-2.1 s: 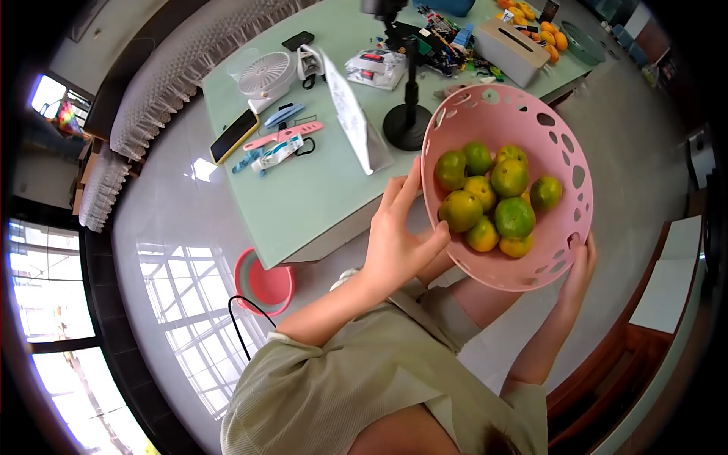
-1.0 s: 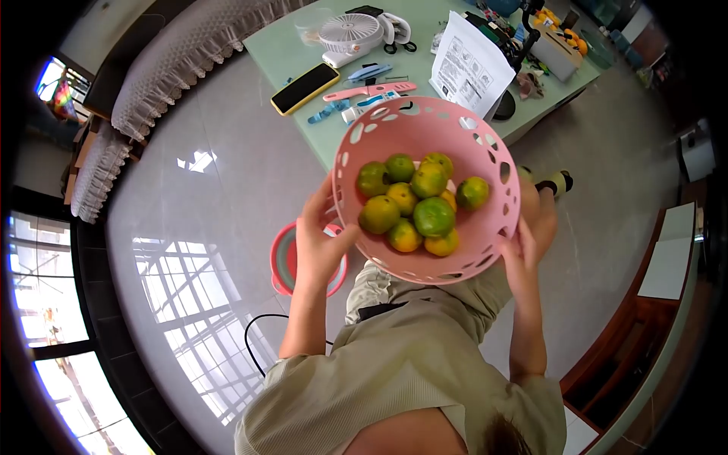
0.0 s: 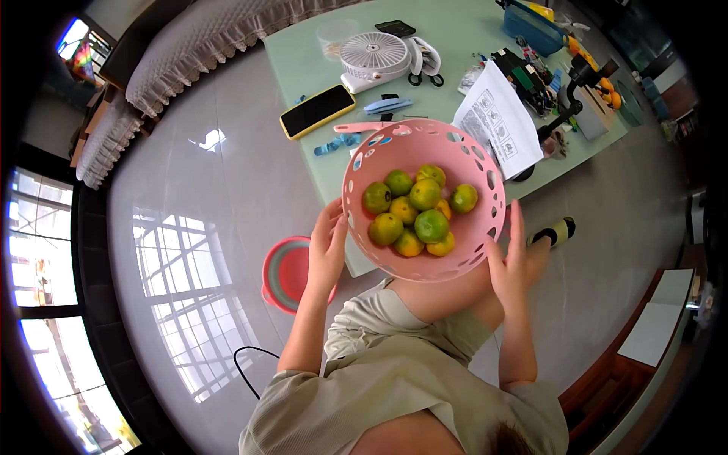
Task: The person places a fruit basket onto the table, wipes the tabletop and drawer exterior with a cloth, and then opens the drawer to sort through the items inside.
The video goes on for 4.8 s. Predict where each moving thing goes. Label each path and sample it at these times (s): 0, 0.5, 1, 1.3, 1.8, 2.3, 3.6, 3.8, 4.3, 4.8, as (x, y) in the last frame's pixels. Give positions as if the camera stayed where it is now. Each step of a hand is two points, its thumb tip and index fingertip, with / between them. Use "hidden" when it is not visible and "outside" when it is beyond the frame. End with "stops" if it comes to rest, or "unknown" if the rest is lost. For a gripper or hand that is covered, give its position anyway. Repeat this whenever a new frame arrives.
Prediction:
pink fruit knife: (362, 126) (362, 126) (367, 131) (360, 127) (342, 82) (367, 124) (368, 158) stops
thin metal peeler: (411, 122) (411, 122) (411, 122) (411, 122) (411, 122) (411, 122) (411, 122) (411, 122) (370, 117) (368, 100)
left hand: (348, 218)/(346, 200) (335, 142)/(335, 129) (345, 134)/(344, 120) (344, 126)/(341, 115) (348, 88)/(338, 80) (374, 136)/(365, 126) (346, 135)/(346, 117) (354, 130)/(353, 113) (357, 125)/(354, 111) (347, 104)/(343, 92)
right hand: (491, 238)/(512, 203) (399, 108)/(394, 101) (387, 126)/(382, 122) (377, 126)/(371, 117) (353, 94)/(348, 84) (385, 141)/(378, 127) (401, 106)/(398, 101) (403, 115)/(399, 108) (400, 119)/(397, 113) (398, 100)/(397, 97)

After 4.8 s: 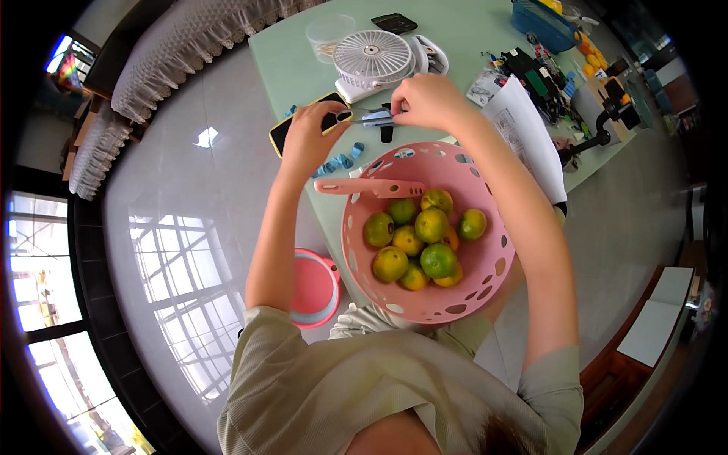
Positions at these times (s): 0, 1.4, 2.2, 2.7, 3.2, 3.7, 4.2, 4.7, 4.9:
thin metal peeler: (370, 118) (387, 167) (404, 178) (404, 178) (404, 178) (404, 178) hidden hidden hidden
light blue folding tool: (378, 116) (378, 116) (387, 118) (390, 120) (384, 115) (423, 162) (440, 173) (444, 185) (440, 183)
left hand: (346, 125)/(340, 111) (370, 147)/(355, 141) (360, 138)/(358, 118) (368, 131)/(368, 116) (355, 124)/(352, 111) (395, 171)/(396, 151) (421, 177)/(429, 162) (428, 180)/(441, 163) (416, 214)/(426, 197)
right hand: (405, 119)/(403, 114) (422, 175)/(423, 166) (414, 121)/(412, 114) (418, 122)/(413, 111) (418, 126)/(417, 110) (456, 186)/(455, 166) (469, 198)/(468, 184) (471, 214)/(470, 201) (490, 233)/(492, 217)

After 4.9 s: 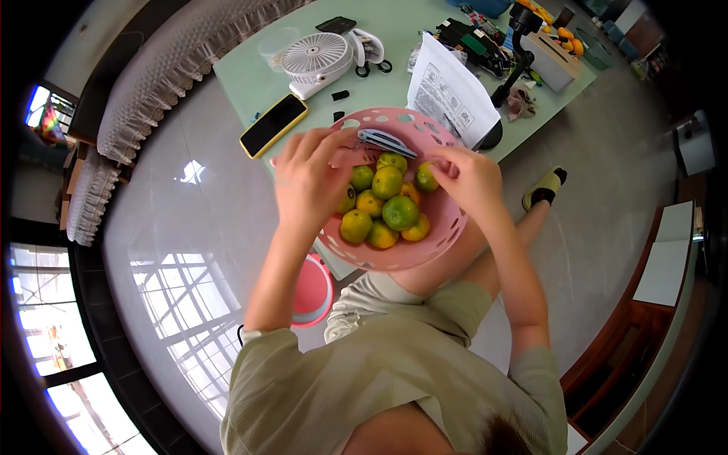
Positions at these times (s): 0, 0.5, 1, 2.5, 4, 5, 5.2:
gray cleaning cloth: (521, 101) (521, 101) (521, 101) (521, 101) (526, 187) (324, 299) (325, 298)
left hand: (346, 154)/(349, 136) (309, 220)/(304, 207) (338, 241)/(326, 214) (351, 248)/(345, 226) (524, 214)/(527, 201) (289, 329)/(275, 313) (296, 330)/(289, 317)
right hand: (436, 170)/(434, 155) (468, 182)/(477, 176) (466, 192)/(467, 177) (473, 178)/(476, 173) (551, 200)/(547, 194) (338, 311)/(329, 302) (325, 316)/(312, 308)

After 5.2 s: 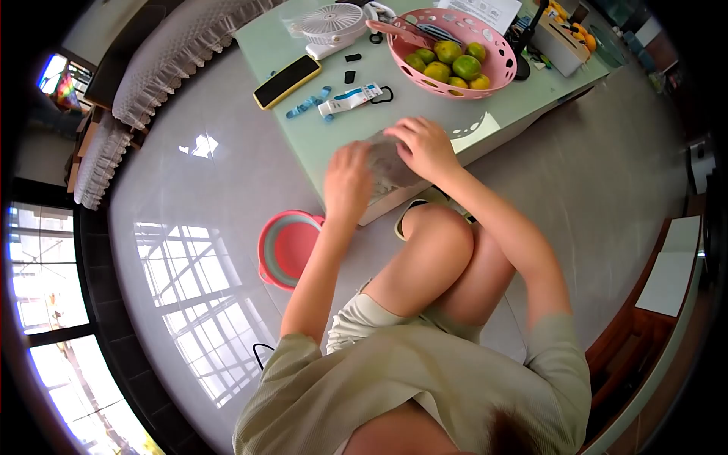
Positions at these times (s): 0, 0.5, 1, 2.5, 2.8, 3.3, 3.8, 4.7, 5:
gray cleaning cloth: (387, 165) (357, 172) (336, 126) (375, 152) (396, 139) (436, 122) (387, 147) (343, 185) (353, 193)
left hand: (367, 169)/(366, 143) (364, 199)/(354, 169) (332, 126)/(325, 102) (379, 168)/(369, 140) (402, 154)/(393, 126) (443, 138)/(434, 110) (392, 174)/(383, 142) (361, 213)/(340, 189) (366, 215)/(348, 188)
right hand: (402, 148)/(392, 134) (371, 189)/(362, 161) (340, 122)/(334, 99) (382, 159)/(374, 131) (405, 145)/(398, 118) (446, 128)/(440, 103) (400, 157)/(391, 129) (354, 196)/(341, 173) (364, 203)/(354, 177)

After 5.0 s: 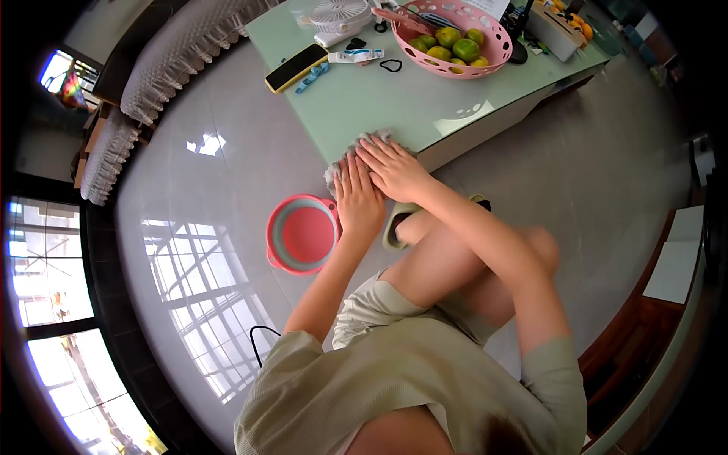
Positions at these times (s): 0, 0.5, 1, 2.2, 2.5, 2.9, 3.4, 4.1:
gray cleaning cloth: (362, 162) (343, 101) (411, 105) (504, 79) (505, 86) (507, 90) (496, 122) (379, 186)
left hand: (375, 184)/(357, 157) (347, 117)/(331, 97) (419, 121)/(403, 99) (509, 91)/(505, 73) (509, 127)/(513, 112) (517, 115)/(524, 96) (480, 133)/(487, 123) (364, 196)/(361, 192)
right hand: (373, 172)/(362, 148) (344, 102)/(336, 85) unknown

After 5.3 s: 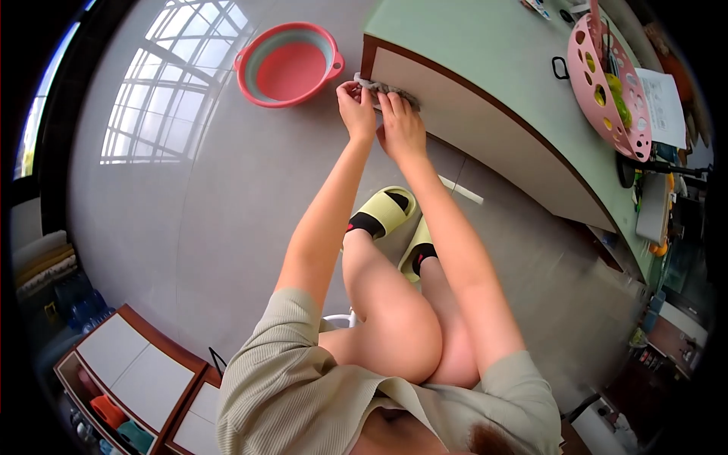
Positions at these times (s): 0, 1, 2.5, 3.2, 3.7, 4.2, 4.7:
gray cleaning cloth: (387, 92) (391, 89) (511, 132) (542, 157) (565, 177) (586, 196) (603, 218)
left hand: (365, 86)/(356, 84) (381, 82)/(354, 68) (505, 171)/(504, 132) (514, 179)/(529, 152) (538, 191)/(556, 173) (561, 203)/(580, 195) (585, 224)/(600, 220)
right hand: (387, 119)/(382, 95) (388, 121)/(386, 97) (506, 161)/(517, 135) (536, 184)/(551, 169) (550, 195)/(566, 185) (567, 213)/(586, 205) (590, 219)/(605, 221)

